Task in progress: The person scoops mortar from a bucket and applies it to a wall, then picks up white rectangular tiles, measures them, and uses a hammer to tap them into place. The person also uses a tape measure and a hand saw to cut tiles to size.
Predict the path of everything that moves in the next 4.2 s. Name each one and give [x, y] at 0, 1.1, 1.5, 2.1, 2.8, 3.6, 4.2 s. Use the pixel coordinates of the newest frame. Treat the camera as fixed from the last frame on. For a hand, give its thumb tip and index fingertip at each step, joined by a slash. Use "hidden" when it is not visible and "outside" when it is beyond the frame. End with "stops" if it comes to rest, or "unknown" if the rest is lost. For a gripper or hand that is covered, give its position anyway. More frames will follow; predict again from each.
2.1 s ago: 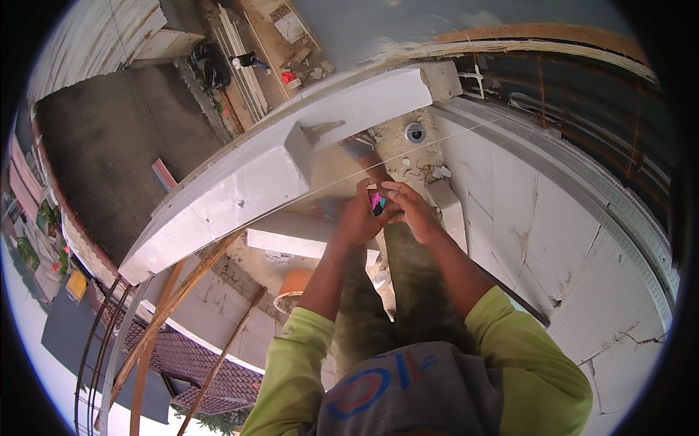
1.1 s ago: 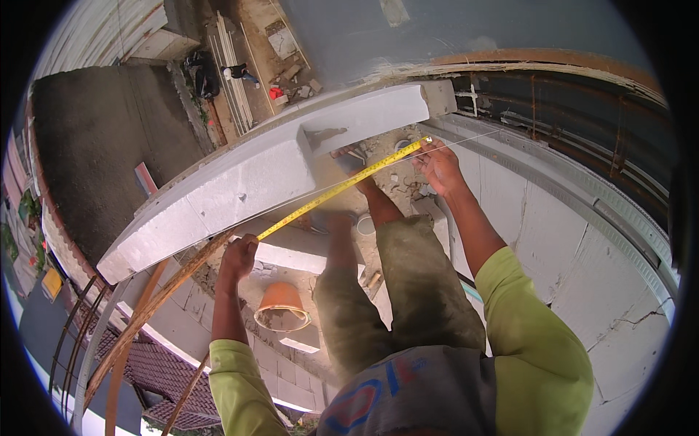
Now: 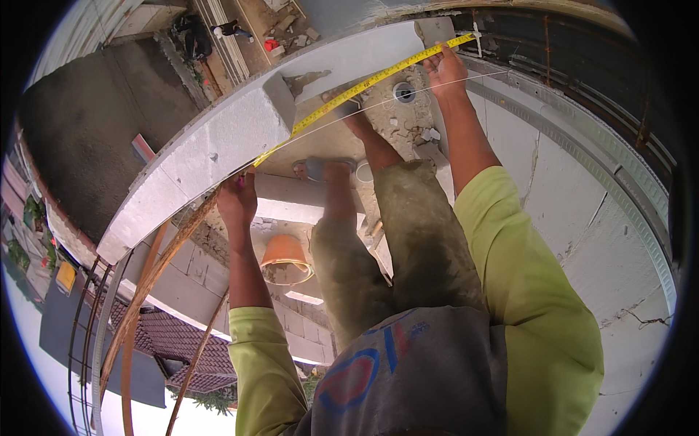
pink and teal tape measure: [241, 179] [231, 164] [252, 187] [362, 315] [425, 338] [396, 318] [406, 333]
left hand: [251, 168]/[245, 176] [243, 153]/[234, 159] [260, 183]/[255, 185] [358, 305]/[362, 298] [415, 341]/[415, 330] [385, 323]/[384, 319] [399, 335]/[401, 332]
right hand: [444, 44]/[435, 41] [449, 32]/[447, 37] [441, 45]/[434, 43] [307, 236]/[294, 203] [317, 348]/[307, 343] [311, 332]/[305, 329] [320, 327]/[313, 322]

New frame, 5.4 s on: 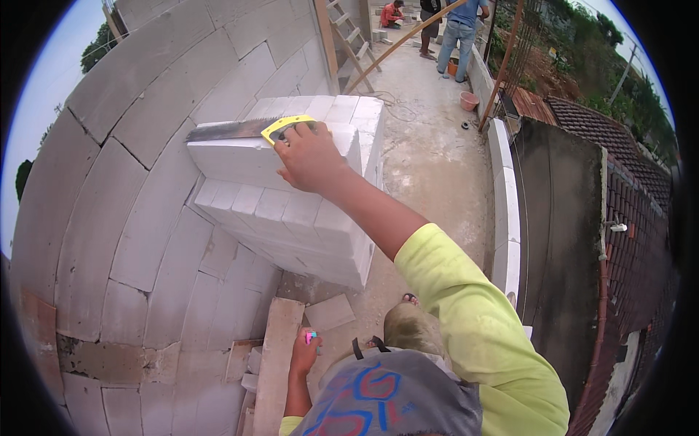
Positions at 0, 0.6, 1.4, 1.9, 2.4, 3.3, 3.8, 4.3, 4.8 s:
pink and teal tape measure: [310, 337] [261, 246] [278, 149] [327, 187] [329, 189] [309, 276] [220, 263] [241, 274] [277, 200]
hand saw with yellow handle: [253, 131] [306, 56] [311, 74] [342, 84] [339, 104] [287, 74] [321, 84] [325, 107] [274, 102]
large white rectangular block: [262, 160] [262, 160] [265, 145] [285, 138] [290, 144] [286, 185] [281, 173] stops
left hand: [319, 339]/[315, 334] [249, 227]/[252, 233] [299, 129]/[259, 145] [341, 171]/[302, 175] [347, 179]/[308, 173] [315, 252]/[290, 263] [229, 251]/[225, 252] [239, 271]/[232, 270] [296, 187]/[262, 190]
right hand: [282, 170]/[283, 148] [345, 110]/[350, 114] [335, 118]/[347, 113] [352, 113]/[355, 119] [355, 133]/[357, 132] [275, 108]/[286, 98] [322, 103]/[330, 100] [361, 117]/[354, 103] [275, 193]/[278, 190]

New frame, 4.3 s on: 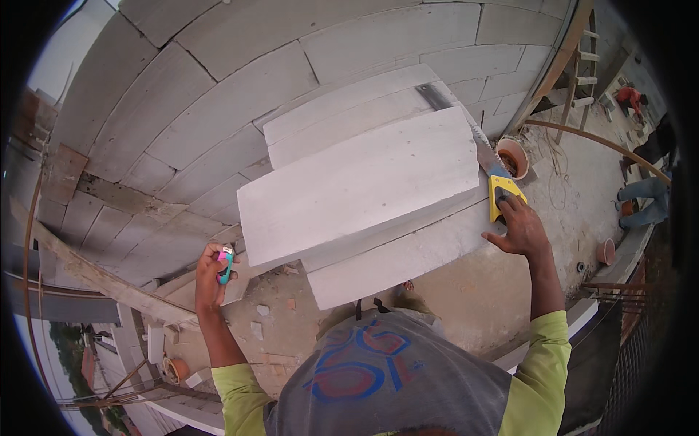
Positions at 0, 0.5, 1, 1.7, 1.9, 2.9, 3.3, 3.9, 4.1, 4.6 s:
pink and teal tape measure: [225, 263] [300, 252] [225, 213] [228, 212] [232, 205] [234, 192] [217, 199] [231, 241] [241, 299] [259, 253]
hand saw with yellow handle: [486, 158] [441, 96] stops
left hand: [224, 260]/[224, 250] [302, 273]/[277, 238] [232, 215]/[236, 214] [234, 214]/[237, 215] [239, 207]/[243, 209] [245, 192]/[247, 193] [234, 197]/[235, 200] [246, 243]/[248, 246] [255, 298]/[255, 299] [303, 187]/[285, 185]
right hand: [489, 230]/[504, 206] [285, 254]/[295, 249] [402, 127]/[397, 120] [421, 124]/[421, 121] [429, 122]/[428, 119] [425, 118]/[423, 115] [418, 120]/[411, 116] [453, 178]/[445, 172] [458, 244]/[451, 240] [405, 241]/[416, 229]

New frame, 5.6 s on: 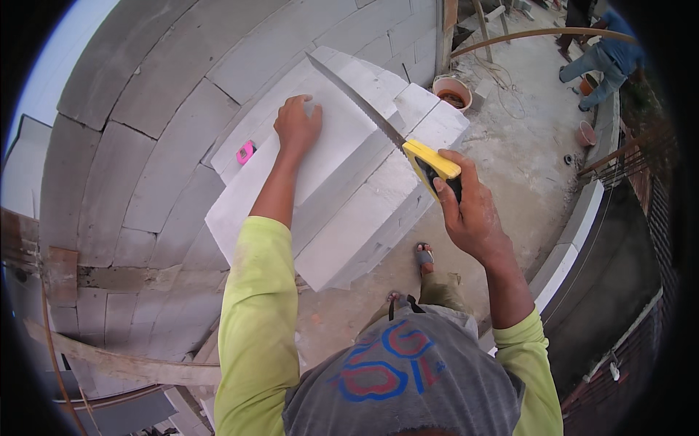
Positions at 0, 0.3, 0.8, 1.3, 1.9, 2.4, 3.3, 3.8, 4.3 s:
hand saw with yellow handle: [384, 126] [385, 134] [397, 136] [392, 134] [372, 126] [386, 146] [406, 154] [431, 175] [438, 180]
left hand: [318, 106]/[308, 97] [321, 103]/[311, 95] [319, 103]/[308, 97] [320, 102]/[307, 95] [307, 103]/[292, 102] [306, 106]/[290, 105] [296, 107]/[281, 108] stops
right hand: [441, 181]/[447, 150] [439, 186]/[442, 155] [443, 183]/[445, 149] [435, 176]/[440, 143] [423, 176]/[426, 150] [430, 185]/[435, 156] [444, 200]/[448, 173] [468, 227]/[472, 200] [472, 226]/[477, 197]

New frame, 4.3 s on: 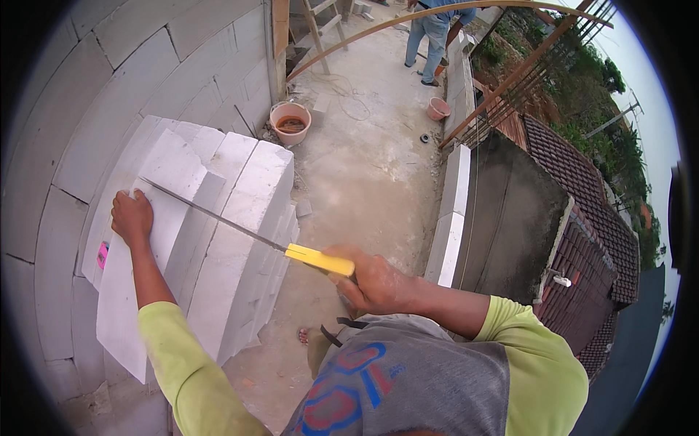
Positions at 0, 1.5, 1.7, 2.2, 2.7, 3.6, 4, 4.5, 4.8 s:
hand saw with yellow handle: [253, 235] [180, 193] [253, 235] [248, 230] [199, 200] [180, 185] [184, 188] [184, 193] [208, 200]
right hand: [311, 263]/[305, 233] [229, 225]/[227, 198] [320, 272]/[315, 242] [304, 261]/[299, 232] [260, 227]/[257, 202] [225, 203]/[226, 180] [234, 214]/[232, 191] [241, 221]/[237, 197] [265, 229]/[262, 205]

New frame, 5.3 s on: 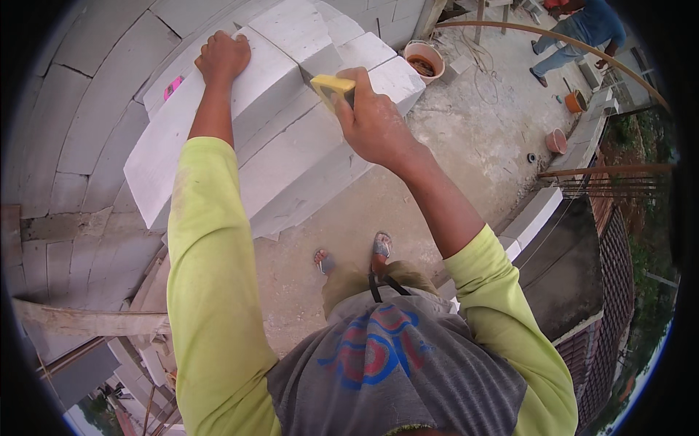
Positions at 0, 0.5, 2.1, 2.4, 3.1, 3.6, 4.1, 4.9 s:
hand saw with yellow handle: [300, 71] [320, 107] [475, 187] [466, 168] [405, 27] [261, 0] [236, 8] [236, 8]
large white rectangular block: [221, 107] [221, 107] [221, 107] [221, 107] [221, 107] [221, 107] [205, 138] [158, 114]
left hand: [240, 38]/[224, 39] [231, 45]/[216, 46] [271, 42]/[235, 30] [310, 69]/[295, 15] [314, 46]/[301, 13] [202, 126]/[175, 120] [149, 223]/[165, 228] [196, 102]/[161, 52]
right hand: [348, 110]/[357, 90] [372, 152]/[380, 129] [493, 278]/[506, 256] [498, 270]/[509, 251] [450, 109]/[456, 90] outside [308, 106]/[278, 86] [218, 78]/[171, 47]

